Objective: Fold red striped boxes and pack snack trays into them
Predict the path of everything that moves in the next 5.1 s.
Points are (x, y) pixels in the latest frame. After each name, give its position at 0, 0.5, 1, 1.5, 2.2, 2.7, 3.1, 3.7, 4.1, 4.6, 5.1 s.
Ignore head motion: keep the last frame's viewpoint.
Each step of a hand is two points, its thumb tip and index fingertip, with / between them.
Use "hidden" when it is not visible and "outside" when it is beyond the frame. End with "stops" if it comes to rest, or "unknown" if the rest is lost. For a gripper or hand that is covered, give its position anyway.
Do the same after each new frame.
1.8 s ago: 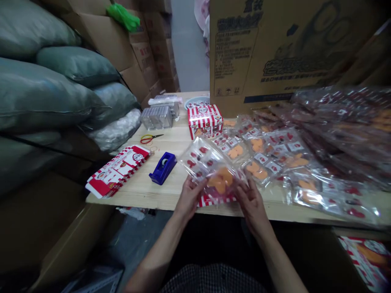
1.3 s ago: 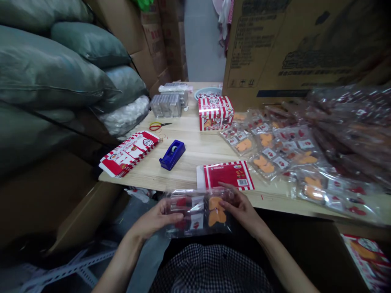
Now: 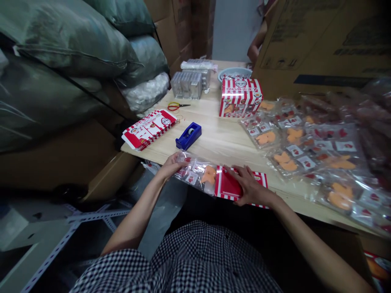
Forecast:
clear-wrapped snack tray: (199, 173) (195, 175) (182, 174) (191, 183) (207, 170) (228, 153) (260, 158) (262, 163) (265, 158) (261, 160) hidden
red striped box: (240, 186) (239, 183) (236, 181) (239, 184) (242, 180) (242, 171) (262, 169) (269, 168) (271, 170) (267, 166) (233, 230)
left hand: (191, 163)/(188, 156) (187, 166)/(183, 157) (178, 178)/(168, 171) (184, 179)/(179, 166) (194, 167)/(194, 159) (224, 165)/(231, 155) (250, 162)/(252, 156) (248, 155)/(252, 159) (249, 153)/(253, 149) (249, 152)/(255, 147) (221, 189)/(225, 183)
right hand: (237, 201)/(226, 166) (237, 198)/(224, 168) (237, 198)/(225, 167) (236, 199)/(224, 167) (235, 195)/(231, 163) (223, 184)/(243, 152) (253, 173)/(295, 161) (282, 167)/(282, 171) (302, 164)/(291, 160) (285, 160)/(280, 159) (256, 201)/(252, 195)

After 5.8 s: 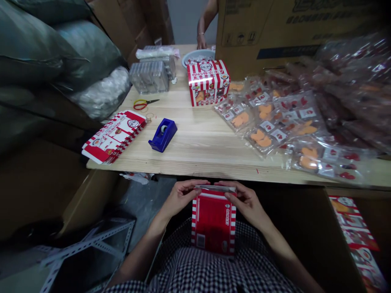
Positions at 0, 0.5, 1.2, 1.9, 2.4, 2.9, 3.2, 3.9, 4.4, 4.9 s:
left hand: (203, 191)/(208, 183) (206, 189)/(213, 187) (212, 190)/(221, 184) (205, 186)/(212, 184) (209, 186)/(215, 186) (203, 198)/(214, 190) (201, 200)/(209, 191) (157, 143)/(151, 139) (155, 135)/(155, 139) (153, 150)/(153, 153)
right hand: (229, 193)/(221, 185) (227, 192)/(220, 189) (227, 188)/(219, 183) (225, 189)/(218, 185) (225, 188)/(218, 184) (228, 196)/(218, 189) (229, 205)/(218, 190) (227, 192)/(222, 187) (231, 198)/(227, 191) unknown

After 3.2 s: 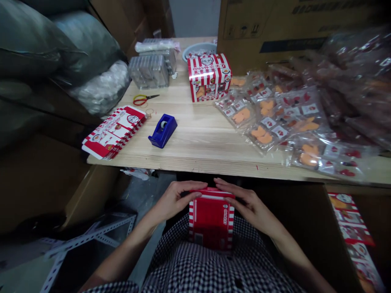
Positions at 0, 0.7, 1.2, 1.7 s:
red striped box: (211, 218) (216, 210) (218, 215) hidden
left hand: (200, 195)/(208, 186) (156, 139)/(151, 135) (154, 131)/(154, 135) (152, 146)/(153, 149)
right hand: (228, 200)/(217, 186) (226, 187)/(222, 183) (230, 194)/(226, 187) unknown

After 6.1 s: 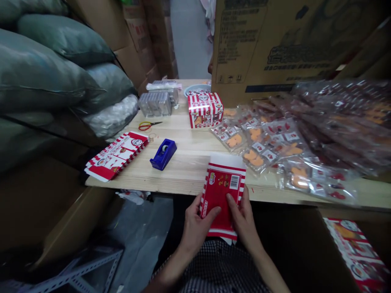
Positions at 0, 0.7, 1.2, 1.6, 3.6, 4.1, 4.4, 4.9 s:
red striped box: (222, 198) (215, 224) (216, 225) (216, 223) (214, 242) stops
left hand: (219, 208)/(213, 192) (202, 198)/(196, 181) (196, 198)/(200, 193) (204, 194)/(204, 184) (205, 204)/(210, 198) (209, 205)/(214, 200) (211, 200)/(213, 200) unknown

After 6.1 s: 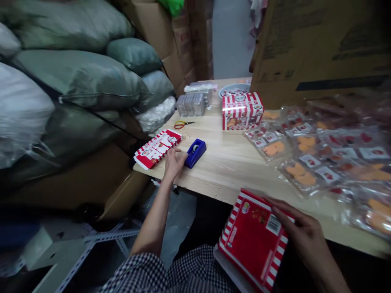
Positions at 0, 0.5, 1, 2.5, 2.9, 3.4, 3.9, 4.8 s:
red striped box: (254, 241) (260, 234) (269, 224) (238, 191) (235, 175) (242, 175) (236, 174) (243, 201)
clear-wrapped snack tray: (310, 173) (310, 173) (310, 173) (310, 173) (313, 170) (338, 162) (219, 221) (194, 195)
left hand: (190, 156)/(188, 155) (186, 155)/(186, 156) (186, 168)/(186, 169) (245, 170)/(245, 169) (239, 157)/(236, 154) (253, 157)/(242, 132) (200, 207)/(202, 201) (189, 184)/(190, 178)

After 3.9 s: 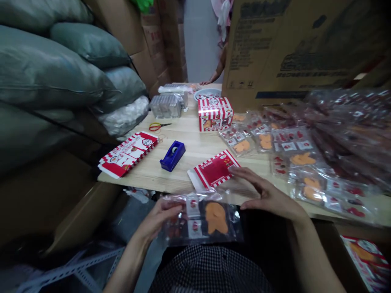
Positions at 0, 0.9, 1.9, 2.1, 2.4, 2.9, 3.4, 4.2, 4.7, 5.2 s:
red striped box: (214, 171) (221, 195) (223, 198) (221, 197) (221, 196) (221, 198) (221, 195) (222, 195) (215, 193) (218, 187)
clear-wrapped snack tray: (202, 218) (176, 198) (177, 197) (173, 195) (175, 199) (176, 199) (178, 191) (184, 191) (192, 180) (218, 173)
left hand: (183, 208)/(184, 203) (170, 187)/(170, 182) (169, 188)/(167, 183) (167, 186)/(164, 181) (168, 193)/(166, 185) (170, 192)/(175, 185) (192, 189)/(199, 180) (168, 186)/(165, 181) (189, 188)/(186, 172) (212, 192)/(214, 174)
right hand: (238, 203)/(230, 173) (224, 217)/(208, 183) (219, 215)/(209, 185) (217, 213)/(209, 183) (216, 212)/(210, 181) (215, 215)/(209, 183) (214, 210)/(211, 180) (216, 210)/(210, 181) (209, 209)/(209, 176) (210, 201)/(234, 169)

